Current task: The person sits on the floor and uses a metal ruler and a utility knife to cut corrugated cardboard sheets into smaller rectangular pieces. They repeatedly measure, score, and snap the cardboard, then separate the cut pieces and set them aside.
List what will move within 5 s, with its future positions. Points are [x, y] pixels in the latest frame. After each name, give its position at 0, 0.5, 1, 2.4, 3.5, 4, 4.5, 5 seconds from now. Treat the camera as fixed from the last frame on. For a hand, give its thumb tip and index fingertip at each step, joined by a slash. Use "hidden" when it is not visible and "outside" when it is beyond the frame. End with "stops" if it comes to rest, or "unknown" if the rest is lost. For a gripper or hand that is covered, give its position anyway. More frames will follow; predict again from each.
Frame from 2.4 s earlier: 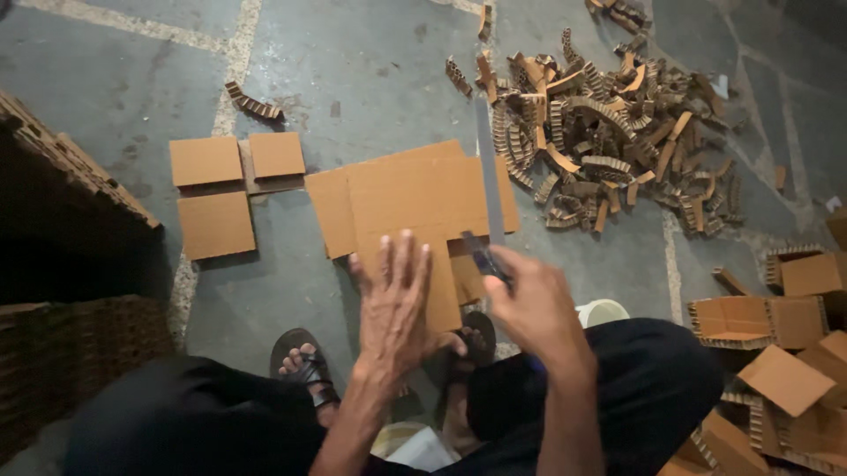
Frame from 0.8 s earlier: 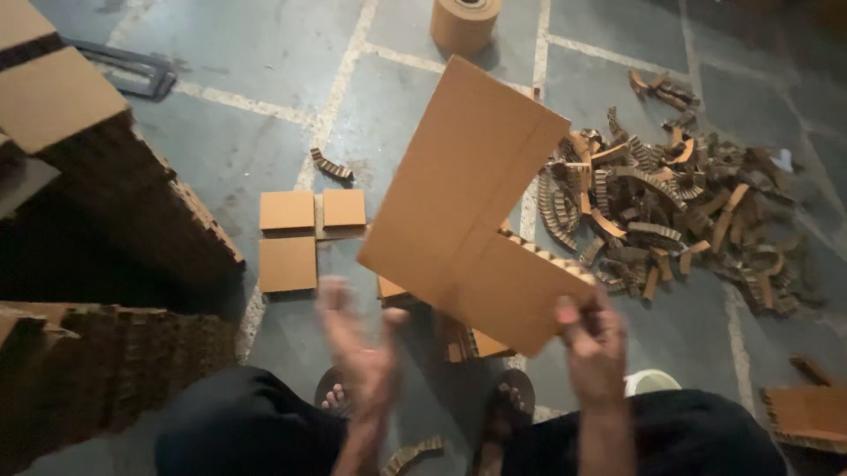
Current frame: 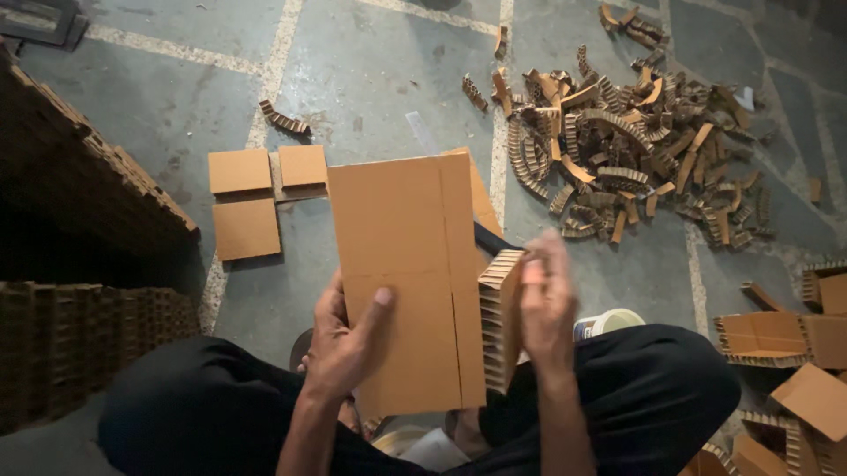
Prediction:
L-shaped honeycomb cardboard sheet: [413, 284] [421, 324] [424, 324] [485, 310] [470, 307] [475, 307] [463, 327] [479, 310]
honeycomb cardboard strip: hidden hidden hidden [507, 255] [503, 227] [525, 208] [491, 247] [524, 216]
left hand: [385, 291]/[388, 272] [406, 338]/[404, 307] [398, 362]/[337, 285] [503, 363]/[491, 319] [483, 369]/[472, 313] [455, 368]/[449, 309] [455, 384]/[448, 332] [453, 386]/[445, 328]
right hand: [538, 260]/[541, 229] [536, 248]/[463, 250] [508, 330]/[488, 273] [539, 219]/[509, 260] [545, 237]/[534, 279] [589, 288]/[540, 258] [535, 307]/[524, 284] [612, 238]/[571, 267]

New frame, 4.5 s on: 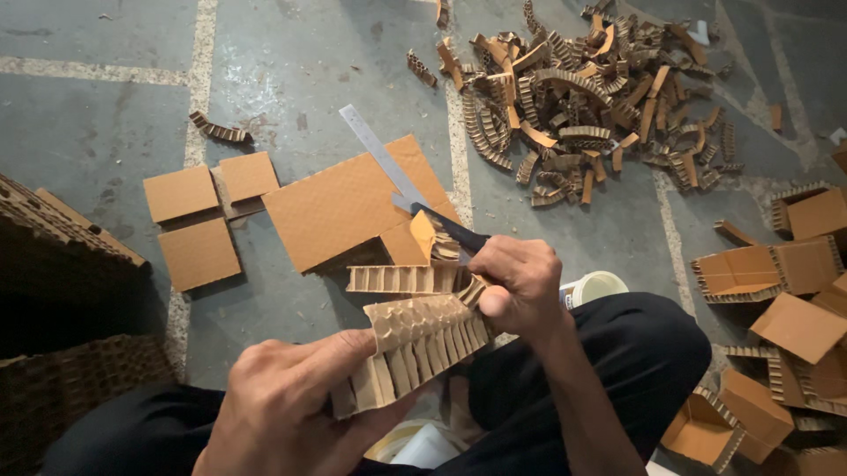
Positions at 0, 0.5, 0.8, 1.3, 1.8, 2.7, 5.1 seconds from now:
L-shaped honeycomb cardboard sheet: [413, 331] [431, 308] [421, 320] [426, 334] [422, 348] [439, 304] [459, 294]
honeycomb cardboard strip: [437, 239] [491, 189] stops
short honeycomb cardboard scrap: hidden [531, 241] [515, 257] [528, 226] hidden hidden hidden
left hand: [407, 395]/[393, 342] [406, 397]/[391, 338] [385, 404]/[349, 334] [374, 412]/[329, 326] [389, 416]/[376, 350] [431, 398]/[415, 349] [475, 403]/[488, 372]
right hand: [483, 299]/[479, 271] [560, 210]/[527, 244] [612, 267]/[522, 238] [557, 231]/[536, 235] [624, 164]/[644, 127] [505, 291]/[467, 274] [568, 196]/[567, 196]

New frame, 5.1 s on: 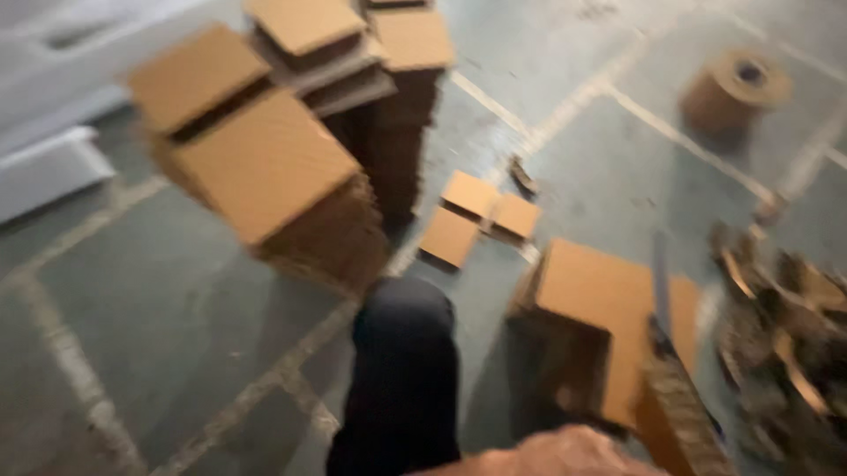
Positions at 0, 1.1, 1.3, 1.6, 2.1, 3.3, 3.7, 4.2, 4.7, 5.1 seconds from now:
L-shaped honeycomb cardboard sheet: [682, 416] [528, 132] [508, 139] [473, 190] [462, 207] [454, 206] stops
L-shaped honeycomb cardboard sheet: [619, 307] [619, 307] [619, 307] [619, 307] [619, 307] [602, 294] [597, 301] stops
left hand: outside [521, 110]/[505, 58] [496, 135]/[495, 84] [473, 175]/[493, 152] [477, 190]/[489, 174] [542, 277]/[522, 220] [545, 272]/[530, 217] [552, 262]/[543, 223] [558, 265]/[541, 218] [572, 331]/[598, 238]
right hand: [810, 427]/[803, 426] [736, 435]/[747, 429] [727, 431]/[739, 429] [712, 423]/[723, 419] [719, 420]/[731, 415] [649, 376]/[681, 369] [610, 437]/[679, 394] [595, 406]/[610, 396] [603, 422]/[620, 407] [672, 380]/[693, 376]

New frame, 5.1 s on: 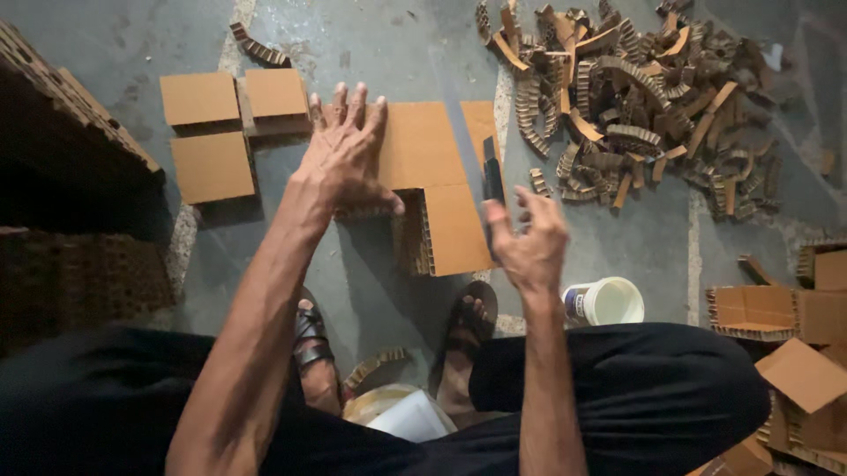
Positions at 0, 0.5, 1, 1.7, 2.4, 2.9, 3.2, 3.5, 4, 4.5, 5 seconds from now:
metal ruler: [464, 148] [441, 109] [377, 130] [377, 130] [377, 130] [410, 135] [390, 139] [406, 162] [411, 166] [385, 163] [383, 163]
black and blue utility knife: [495, 192] [462, 157] [418, 146] [432, 141] [443, 211] [500, 241] [458, 252] [467, 299] [472, 301] [470, 289] [468, 288]
left hand: [398, 214]/[376, 92] [393, 202]/[374, 95] [390, 201]/[371, 97] [389, 204]/[368, 100] [389, 201]/[367, 98] [395, 202]/[375, 94] [403, 212]/[381, 96] [410, 211]/[396, 99] stops
right hand: [506, 211]/[523, 196] [472, 169]/[482, 129] [416, 151]/[420, 114] [417, 121]/[409, 103] [431, 191]/[427, 168] [469, 245]/[488, 218] [437, 251]/[456, 211] [450, 284]/[459, 263] [445, 283]/[454, 263] [445, 270]/[448, 250] [442, 271]/[445, 249]

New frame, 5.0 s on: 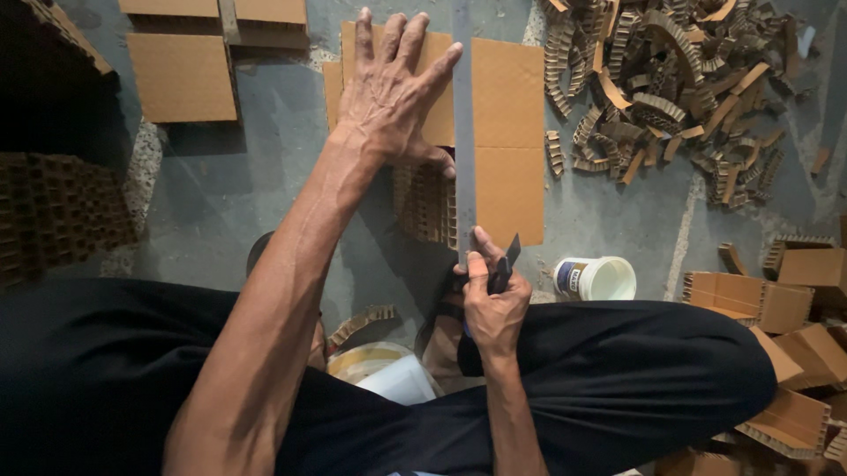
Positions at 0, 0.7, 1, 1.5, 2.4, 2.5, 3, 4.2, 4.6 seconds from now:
metal ruler: [464, 132] [463, 131] [461, 126] [463, 125] [462, 129] [460, 130] [458, 130] [502, 126] [508, 118]
black and blue utility knife: [499, 280] [497, 280] [496, 279] [497, 277] [497, 281] [495, 281] [494, 281] [484, 285] [517, 290]
left hand: [443, 185]/[459, 42] [443, 184]/[458, 43] [445, 187]/[461, 44] [446, 187]/[463, 45] [443, 183]/[462, 45] [444, 186]/[461, 44] [444, 187]/[460, 45] [439, 197]/[459, 47] [447, 202]/[459, 50]
right hand: [471, 255]/[476, 230] [470, 255]/[475, 230] [470, 254]/[475, 229] [471, 253]/[475, 228] [471, 255]/[477, 229] [470, 254]/[476, 228] [469, 255]/[474, 228] [466, 259]/[470, 230] [492, 267]/[513, 245]

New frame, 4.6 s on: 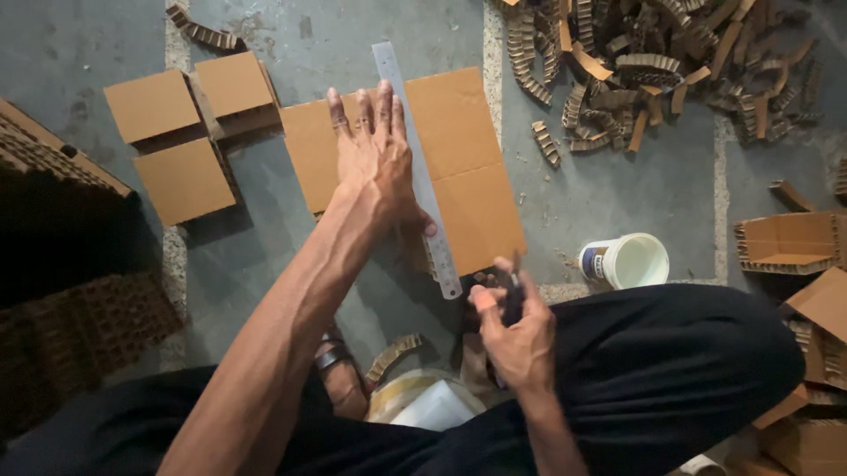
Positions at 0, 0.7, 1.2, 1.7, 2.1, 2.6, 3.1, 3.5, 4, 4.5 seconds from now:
metal ruler: [417, 172] [419, 174] [418, 177] [417, 175] [418, 177] [418, 174] [417, 174] [418, 171] [418, 179] [481, 168]
black and blue utility knife: [511, 304] [448, 144] [439, 144] [437, 139] [442, 158] [458, 240] [478, 313] [486, 332] [504, 322] [540, 299]
left hand: [425, 236]/[390, 95] [421, 229]/[393, 103] [420, 229]/[394, 102] [422, 234]/[396, 102] [419, 227]/[396, 103] [419, 233]/[393, 100] [424, 241]/[391, 98] [424, 239]/[391, 96] [424, 244]/[389, 102] [403, 217]/[359, 77]
right hand: [479, 289]/[497, 260] [434, 117]/[442, 83] [422, 122]/[423, 88] [416, 100]/[407, 83] [425, 130]/[419, 106] [450, 231]/[450, 203] [468, 302]/[467, 268] [478, 331]/[477, 297] [468, 310]/[486, 308] [512, 270]/[532, 279]

